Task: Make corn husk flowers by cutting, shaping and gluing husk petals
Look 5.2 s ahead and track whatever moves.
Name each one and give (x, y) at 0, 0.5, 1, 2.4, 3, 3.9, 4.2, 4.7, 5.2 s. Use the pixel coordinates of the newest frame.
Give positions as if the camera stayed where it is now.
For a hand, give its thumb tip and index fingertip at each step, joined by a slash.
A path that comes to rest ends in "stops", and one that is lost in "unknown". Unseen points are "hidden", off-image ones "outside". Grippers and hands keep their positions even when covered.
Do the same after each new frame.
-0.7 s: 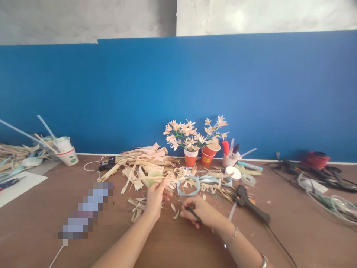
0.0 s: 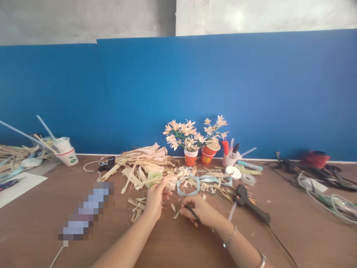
black-handled scissors: (186, 206) (186, 207) (187, 207) (181, 206) (178, 205) (181, 205) stops
pale corn husk strip: (166, 179) (164, 179) (163, 178) (159, 182) (159, 187) (162, 177) stops
left hand: (167, 179)/(168, 185) (168, 179)/(168, 186) (166, 178)/(167, 184) (162, 177)/(163, 191) (167, 181)/(169, 193) (162, 175)/(161, 181) (165, 176)/(163, 183) stops
right hand: (178, 212)/(185, 215) (180, 212)/(184, 215) (181, 215)/(185, 216) (173, 213)/(177, 215) (169, 210)/(175, 213) (172, 208)/(177, 213) stops

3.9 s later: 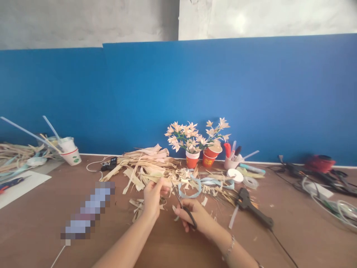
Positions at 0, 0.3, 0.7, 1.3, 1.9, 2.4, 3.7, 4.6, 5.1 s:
black-handled scissors: (182, 207) (183, 207) (183, 206) (183, 206) (183, 205) (183, 205) (185, 206) (188, 209) (191, 210)
pale corn husk strip: (163, 179) (164, 180) (165, 180) (165, 181) (164, 181) (164, 181) (164, 182) (166, 184) (170, 188)
left hand: (164, 177)/(163, 183) (167, 177)/(164, 184) (167, 177)/(166, 185) (168, 178)/(166, 184) (167, 178)/(166, 185) (166, 177)/(166, 184) (166, 177)/(166, 185) (170, 178)/(167, 186) (172, 181)/(169, 188)
right hand: (174, 209)/(179, 215) (174, 209)/(179, 216) (175, 208)/(181, 215) (175, 209)/(179, 215) (175, 209)/(179, 215) (175, 209)/(180, 215) (176, 210)/(182, 217) (180, 217)/(190, 222) (185, 220)/(192, 225)

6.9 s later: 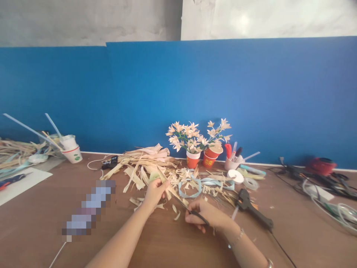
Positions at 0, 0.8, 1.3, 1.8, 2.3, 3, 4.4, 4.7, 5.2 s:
right hand: (186, 221)/(189, 223) (188, 222)/(190, 225) (187, 223)/(190, 225) (187, 223)/(190, 225) (187, 220)/(190, 223) (187, 220)/(189, 222) (184, 216)/(187, 220) (182, 215)/(186, 218) (179, 216)/(184, 218)

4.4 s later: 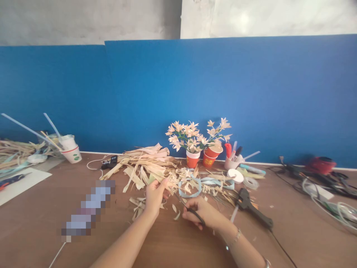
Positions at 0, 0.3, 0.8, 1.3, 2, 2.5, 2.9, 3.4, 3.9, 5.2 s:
black-handled scissors: (190, 210) (188, 209) (187, 209) (190, 210) (197, 201) (198, 190) (198, 191) (197, 191) (192, 207) (183, 204)
left hand: (168, 178)/(168, 185) (168, 179)/(167, 186) (168, 179)/(166, 187) (168, 179)/(167, 186) (163, 176)/(161, 186) (164, 176)/(162, 177) (163, 174)/(159, 183) (161, 174)/(158, 180) (163, 175)/(159, 183) (172, 184)/(174, 192)
right hand: (184, 216)/(187, 220) (182, 215)/(186, 218) (179, 216)/(184, 218) (185, 219)/(189, 221) (193, 209)/(193, 213) (191, 192)/(192, 192) (190, 192)/(192, 193) (189, 193)/(191, 193) (186, 217)/(186, 218) (172, 208)/(177, 210)

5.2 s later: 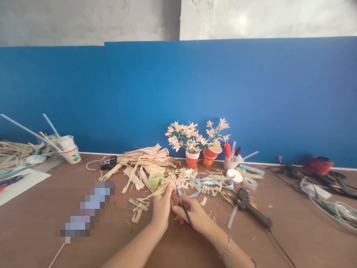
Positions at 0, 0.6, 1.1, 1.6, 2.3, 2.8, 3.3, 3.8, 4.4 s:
black-handled scissors: (182, 204) (181, 202) (195, 196) (193, 196) (190, 205) (184, 207) stops
pale corn husk strip: (162, 188) (161, 186) (159, 181) (178, 187) (160, 181) (161, 181) (162, 182) stops
left hand: (172, 184)/(174, 192) (171, 181)/(172, 187) (167, 178)/(168, 189) (182, 191)/(180, 194) (164, 176)/(160, 187) (163, 176)/(159, 187) (166, 177)/(159, 190) (164, 177)/(158, 190) (166, 177)/(164, 185)
right hand: (172, 208)/(177, 210) (170, 204)/(179, 211) (185, 198)/(185, 196) (186, 195)/(186, 190) (179, 212)/(181, 208) (176, 213)/(179, 220) (174, 212)/(177, 218) (174, 212)/(178, 217) (175, 215)/(180, 219)

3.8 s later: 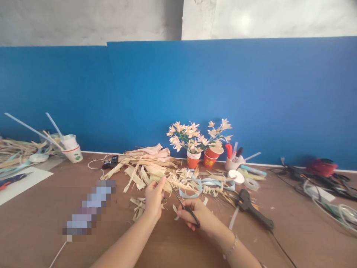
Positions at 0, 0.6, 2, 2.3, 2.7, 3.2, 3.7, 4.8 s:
black-handled scissors: (185, 207) (185, 207) (189, 211) stops
pale corn husk strip: (163, 182) (164, 183) (174, 192) (174, 192) (173, 188) stops
left hand: (166, 176)/(159, 190) (168, 177)/(165, 185) (172, 182)/(170, 188) (173, 182)/(169, 188) (168, 177)/(165, 184) (169, 178)/(165, 184) (174, 183)/(171, 187) (172, 181)/(170, 186)
right hand: (175, 212)/(179, 217) (177, 215)/(181, 219) (184, 219)/(188, 223) (185, 220)/(188, 225) (184, 221)/(186, 224) (187, 220)/(189, 223) (187, 223)/(187, 225) (185, 221)/(188, 224)

